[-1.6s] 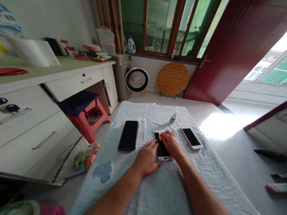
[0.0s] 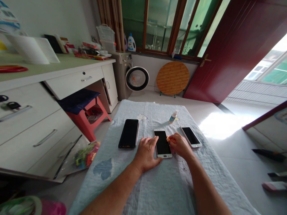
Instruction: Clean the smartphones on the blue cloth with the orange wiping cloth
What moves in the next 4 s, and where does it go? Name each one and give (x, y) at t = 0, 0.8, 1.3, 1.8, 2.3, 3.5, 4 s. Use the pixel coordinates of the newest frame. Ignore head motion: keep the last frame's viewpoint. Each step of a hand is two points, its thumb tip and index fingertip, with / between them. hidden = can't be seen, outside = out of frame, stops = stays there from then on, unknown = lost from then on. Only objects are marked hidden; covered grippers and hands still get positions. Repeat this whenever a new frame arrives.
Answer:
orange wiping cloth: (169, 139) (170, 137) (166, 135) (172, 150) (171, 161) (157, 156) (169, 155)
left hand: (161, 159)/(159, 137) (162, 160)/(160, 142) (162, 160)/(160, 141) (162, 159)/(160, 141) (160, 156)/(158, 140) (158, 150)/(161, 142) (156, 150)/(161, 143)
right hand: (171, 141)/(168, 141) (170, 134)/(169, 136) (167, 133)/(166, 137) (171, 148)/(171, 153) (170, 158)/(168, 161) (159, 155)/(158, 157) (172, 157)/(169, 157)

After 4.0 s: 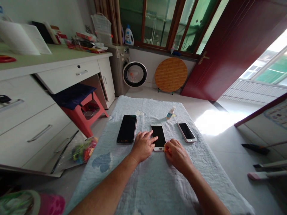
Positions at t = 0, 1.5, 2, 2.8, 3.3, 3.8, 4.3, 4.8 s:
orange wiping cloth: (165, 149) (156, 122) (151, 123) (162, 130) (167, 150) (150, 122) (148, 128) (148, 128)
left hand: (154, 145)/(158, 138) (159, 151)/(160, 141) (159, 151)/(160, 141) (157, 149)/(159, 140) (156, 148)/(159, 140) (159, 151)/(164, 149) (166, 163)/(165, 149) (166, 163)/(165, 147)
right hand: (168, 150)/(166, 151) (158, 122)/(157, 124) (152, 121)/(152, 124) (163, 129)/(163, 133) (167, 148)/(169, 155) (151, 122)/(150, 124) (149, 128)/(148, 130) (151, 144)/(151, 149)

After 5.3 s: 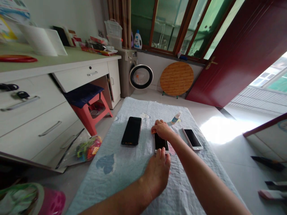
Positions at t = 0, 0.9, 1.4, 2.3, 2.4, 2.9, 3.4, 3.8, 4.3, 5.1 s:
orange wiping cloth: (153, 131) (167, 132) (170, 149) (167, 142) (167, 141) (169, 141) (167, 137) (162, 139) (160, 149) (169, 152)
left hand: (168, 170)/(169, 155) (169, 165)/(170, 154) (160, 152)/(164, 150) (163, 155)/(159, 141) (163, 155)/(159, 141) (164, 151)/(163, 141) (165, 154)/(160, 136) (165, 156)/(157, 140) (165, 155)/(159, 142) (169, 155)/(158, 140)
right hand: (154, 131)/(152, 133) (169, 132)/(166, 134) (171, 149)/(168, 151) (168, 141)/(166, 143) (169, 141)/(166, 143) (170, 137)/(167, 138) (167, 137)/(165, 136) (164, 141)/(161, 139) (164, 150)/(158, 149) (171, 153)/(167, 152)

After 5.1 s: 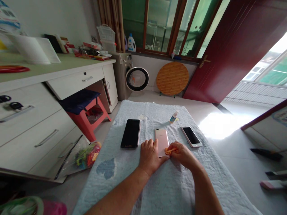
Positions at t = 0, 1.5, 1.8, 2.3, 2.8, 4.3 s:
orange wiping cloth: (169, 152) (165, 138) (158, 146) (166, 137) (171, 151) (159, 153)
left hand: (169, 154)/(158, 141) (167, 158)/(160, 141) (165, 156)/(158, 138) (165, 158)/(158, 141) (166, 157)/(158, 141) (163, 155)/(154, 131)
right hand: (171, 152)/(167, 151) (167, 139)/(163, 138) (162, 147)/(156, 148) (168, 137)/(165, 138) (171, 150)/(172, 154) (158, 151)/(155, 154)

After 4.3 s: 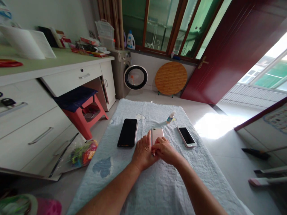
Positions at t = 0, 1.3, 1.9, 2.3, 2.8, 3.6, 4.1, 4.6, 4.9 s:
orange wiping cloth: (155, 153) (158, 133) (159, 150) (164, 142) (162, 157) (166, 148) (165, 139) (160, 128) (154, 127)
left hand: (158, 154)/(151, 131) (161, 157)/(156, 138) stops
right hand: (154, 150)/(151, 153) (160, 135)/(157, 134) (162, 150)/(156, 150) (166, 143)/(162, 144) (165, 157)/(160, 158) (166, 149)/(165, 150) (166, 139)/(164, 139) (162, 127)/(159, 127) (156, 126)/(153, 124)

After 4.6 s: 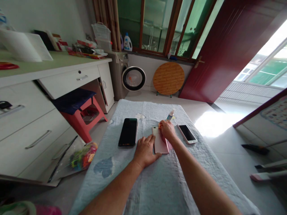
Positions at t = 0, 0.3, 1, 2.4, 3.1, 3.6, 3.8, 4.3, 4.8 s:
orange wiping cloth: (160, 126) (155, 125) (151, 131) (159, 152) (163, 142) (160, 126) (158, 128) (160, 145) (174, 137)
left hand: (162, 154)/(157, 137) (162, 154)/(157, 137) (163, 154)/(157, 137) (158, 148)/(157, 138) (161, 155)/(157, 138) stops
right hand: (162, 126)/(159, 126) (156, 124)/(153, 123) (155, 131)/(151, 132) (161, 155)/(159, 155) (164, 144)/(161, 146) (162, 127)/(159, 129) (159, 130)/(156, 131) (163, 147)/(158, 149) (176, 138)/(175, 135)

